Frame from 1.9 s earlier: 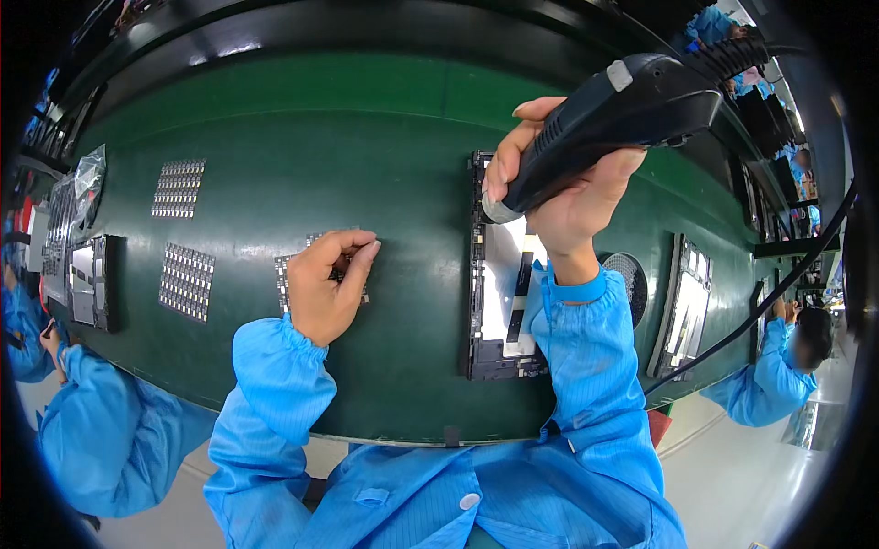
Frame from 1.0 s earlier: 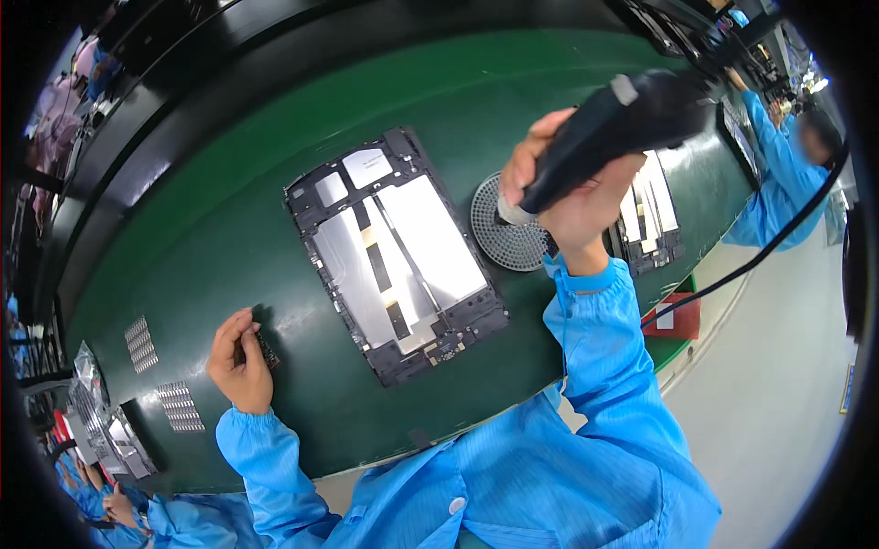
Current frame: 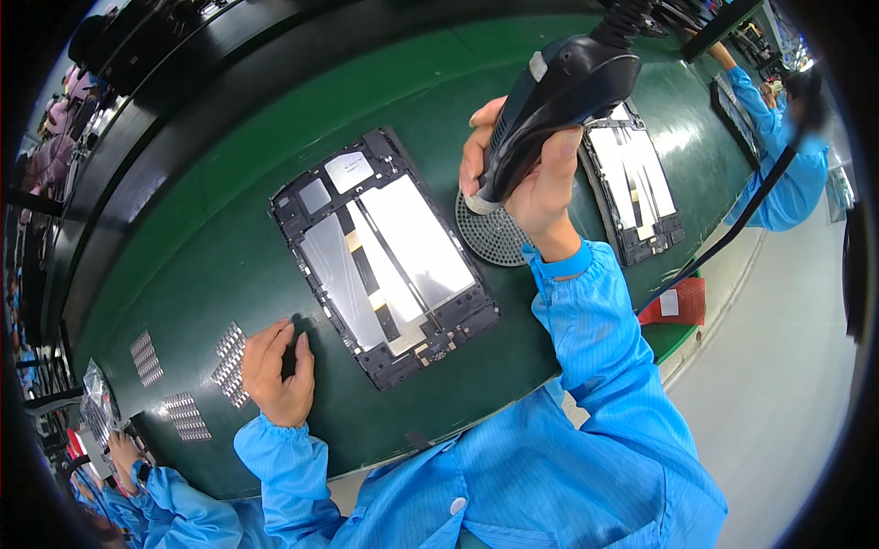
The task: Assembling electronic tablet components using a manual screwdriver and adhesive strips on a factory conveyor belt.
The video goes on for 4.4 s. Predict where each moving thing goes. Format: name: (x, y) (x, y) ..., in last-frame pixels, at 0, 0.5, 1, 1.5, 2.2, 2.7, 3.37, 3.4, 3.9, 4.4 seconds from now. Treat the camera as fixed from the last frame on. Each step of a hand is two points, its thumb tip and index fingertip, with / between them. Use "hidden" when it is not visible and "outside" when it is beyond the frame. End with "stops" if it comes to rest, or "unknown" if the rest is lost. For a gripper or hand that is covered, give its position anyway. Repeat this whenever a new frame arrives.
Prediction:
black electric screwdriver: (549, 113) (573, 105) (318, 134) (244, 142) (224, 166) (239, 146) (750, 503) (753, 492) (769, 416) (770, 371)
open tablet assembly: (383, 258) (383, 258) (383, 258) (383, 258) (383, 258) (385, 250) (234, 111) stops
open tablet assembly: (630, 184) (630, 184) (630, 184) (630, 184) (630, 184) (630, 184) (630, 184) (630, 184) (611, 168) (603, 108)
left hand: (298, 341)/(288, 330) (304, 299)/(282, 277) (302, 295)/(290, 278) (320, 300)/(306, 286) (319, 300)/(305, 285) (440, 367)/(436, 347) (321, 144)/(312, 118) (363, 142)/(357, 112) (619, 262)/(618, 213) (600, 145)/(598, 135)
right hand: (584, 138)/(471, 117) (658, 136)/(482, 82) (350, 152)/(277, 162) (273, 128)/(221, 163) (230, 190)/(219, 190) (311, 103)/(203, 158) unknown

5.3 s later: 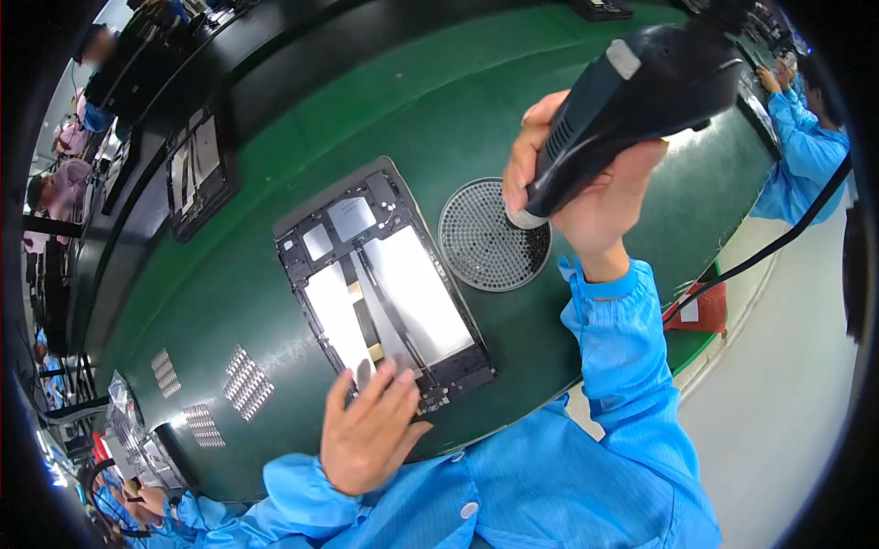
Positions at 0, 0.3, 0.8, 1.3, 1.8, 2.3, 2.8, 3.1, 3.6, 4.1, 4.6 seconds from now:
black electric screwdriver: (618, 113) (586, 95) (578, 80) (555, 95) (571, 144) (287, 183) (287, 192) (254, 246) (226, 252) (217, 273) (243, 230)
left hand: (415, 429)/(409, 395) (299, 209)/(280, 174) (298, 184)/(293, 165) (256, 250)/(251, 239) (303, 317)/(302, 309) (315, 301)/(316, 296) (325, 301)/(327, 295) (324, 289)/(322, 287) (330, 292)/(317, 288) (327, 289)/(319, 287) (329, 290)/(319, 281)
right hand: (667, 149)/(520, 115) (626, 115)/(509, 98) (615, 96)/(511, 86) (576, 115)/(491, 107) (698, 191)/(498, 102) (316, 208)/(260, 205) (334, 197)/(257, 207) (301, 261)/(229, 241) (238, 282)/(222, 255) (218, 339)/(222, 277) (238, 306)/(213, 259)

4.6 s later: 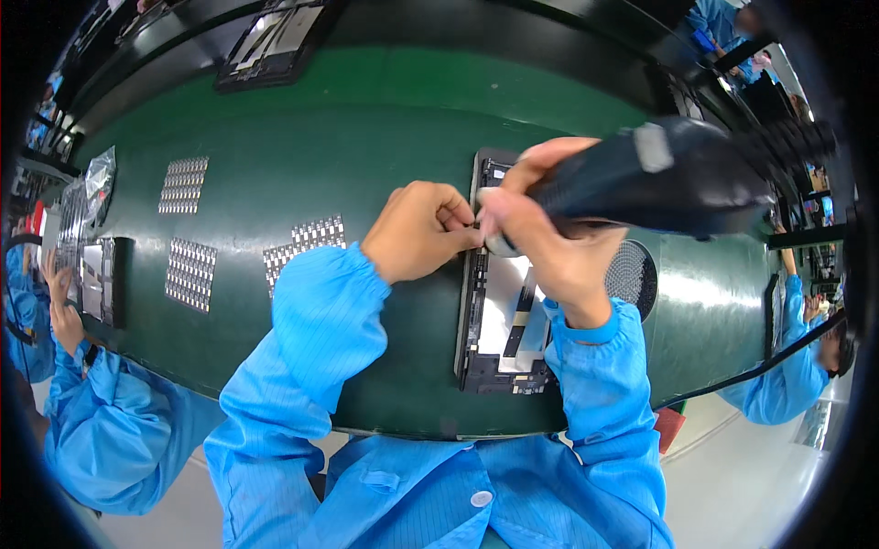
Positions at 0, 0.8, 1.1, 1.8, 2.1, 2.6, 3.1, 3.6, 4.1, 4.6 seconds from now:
black electric screwdriver: (632, 181) (745, 257) (736, 244) (752, 274) (738, 253) (650, 144) (636, 140) (627, 162) (601, 182) (699, 209)
notched sheet of small components: (305, 254) (325, 275) (326, 270) (354, 275) (348, 283) (358, 275) (345, 254) (349, 254) (340, 263) (340, 263)
left hand: (473, 241)/(465, 226) (310, 254)/(302, 229) (310, 246)/(307, 222) (343, 272)/(333, 234) (340, 278)/(328, 248) (358, 264)/(354, 245) (359, 253)/(349, 250) (357, 241)/(358, 223) (315, 224)/(314, 213) (404, 303)/(419, 285)
right hand: (488, 207)/(527, 145) (687, 224)/(704, 220) (678, 219)/(690, 216) (713, 246)/(738, 230) (657, 230)/(706, 193) (501, 171)/(543, 125) (492, 162)/(526, 128) (480, 181)/(519, 142) (487, 199)/(543, 152) (599, 183)/(668, 143)

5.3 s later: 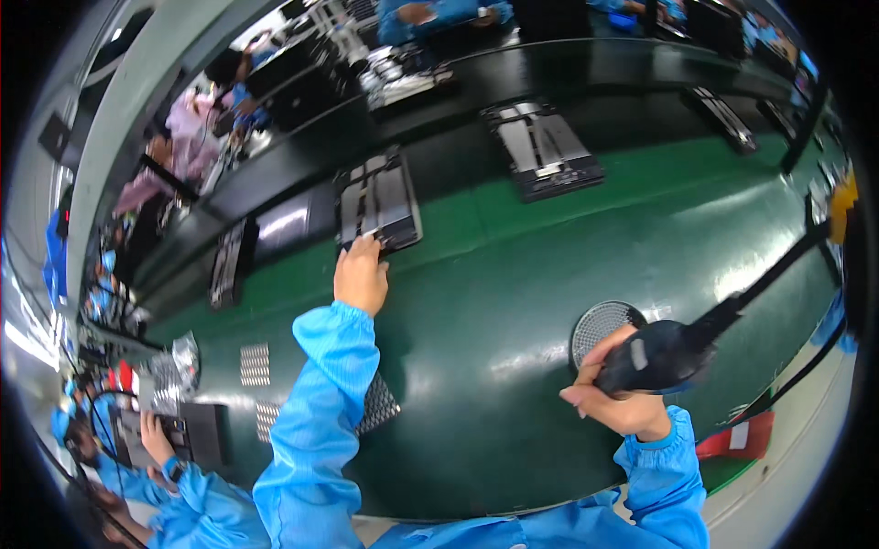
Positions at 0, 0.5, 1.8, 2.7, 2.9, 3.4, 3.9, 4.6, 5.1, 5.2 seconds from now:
black electric screwdriver: (648, 361) (575, 383) (710, 292) (720, 276) (711, 280) (710, 282) (709, 315) (575, 257) (581, 257) (571, 258)
open tablet assembly: (378, 203) (402, 222) stops
open tablet assembly: (543, 148) (546, 148) (524, 355) (541, 352) stops
left hand: (385, 264)/(378, 240) (531, 207)/(516, 157) (511, 468)/(514, 441) (492, 419)/(496, 413) (455, 408)/(456, 401) (445, 398)/(440, 396) (446, 379)/(441, 372) (494, 339)/(491, 336) stops
right hand: (563, 394)/(586, 359) (557, 420)/(565, 387) (635, 301)/(660, 275) (637, 297)/(663, 274) (625, 301)/(651, 279) (625, 302)/(652, 279) (665, 311)/(696, 276) (498, 303)/(512, 269) (504, 293)/(524, 253) (496, 298)/(514, 255)

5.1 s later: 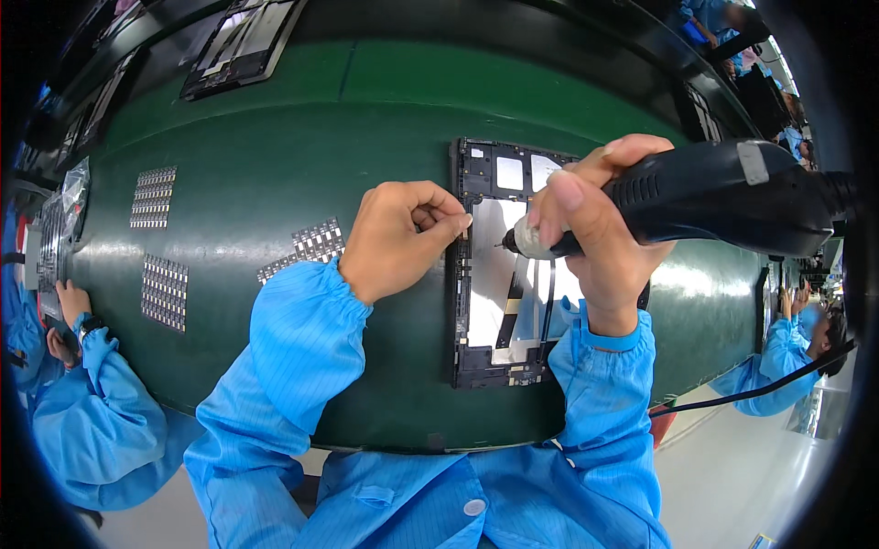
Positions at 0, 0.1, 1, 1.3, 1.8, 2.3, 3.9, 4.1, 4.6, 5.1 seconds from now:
black electric screwdriver: (687, 199) (681, 193) (614, 165) (601, 163) (585, 196) (715, 242) (725, 304) (726, 305) (763, 327) (678, 192)
left hand: (461, 223)/(457, 219) (461, 225)/(456, 220) (461, 223)/(451, 219) (460, 223)/(451, 220) (455, 221)/(451, 217) (404, 239)/(397, 201) (291, 238)/(297, 207) (298, 236)/(299, 212) (373, 275)/(375, 267) (336, 260)/(338, 247)
right hand: (548, 181)/(601, 143) (535, 183)/(591, 139) (488, 168)/(541, 110) (480, 165)/(531, 108) (441, 201)/(496, 152) (628, 222)/(673, 134) (646, 266)/(683, 263) (645, 269)/(684, 263) (700, 286)/(740, 269) (550, 182)/(591, 151)

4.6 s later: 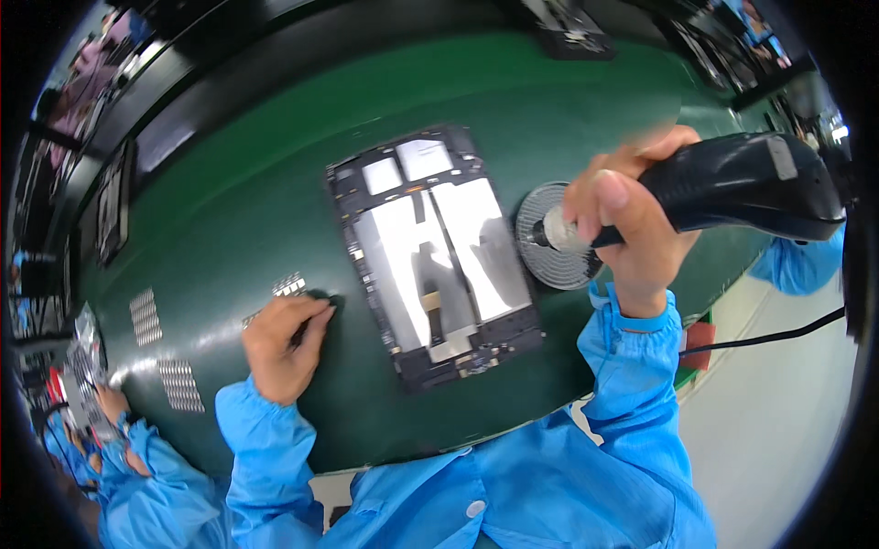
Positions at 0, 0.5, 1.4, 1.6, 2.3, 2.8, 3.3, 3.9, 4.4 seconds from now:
black electric screwdriver: (714, 189) (473, 103) (364, 99) (358, 96) (357, 123) (360, 122) (671, 87) (710, 145) (678, 137)
open tablet assembly: (433, 257) (433, 257) (433, 257) (433, 257) (433, 257) (433, 257) (445, 249) (300, 55) hidden
left hand: (321, 312)/(317, 305) (290, 310)/(283, 299) (338, 327)/(340, 311) (337, 328)/(342, 317) unknown
right hand: (592, 183)/(646, 137) (367, 175)/(389, 125) (295, 177)/(310, 123) (292, 180)/(305, 126) (290, 218)/(292, 172) (290, 230)/(294, 181) (807, 161)/outside (724, 152)/(676, 125) (693, 168)/(669, 147)

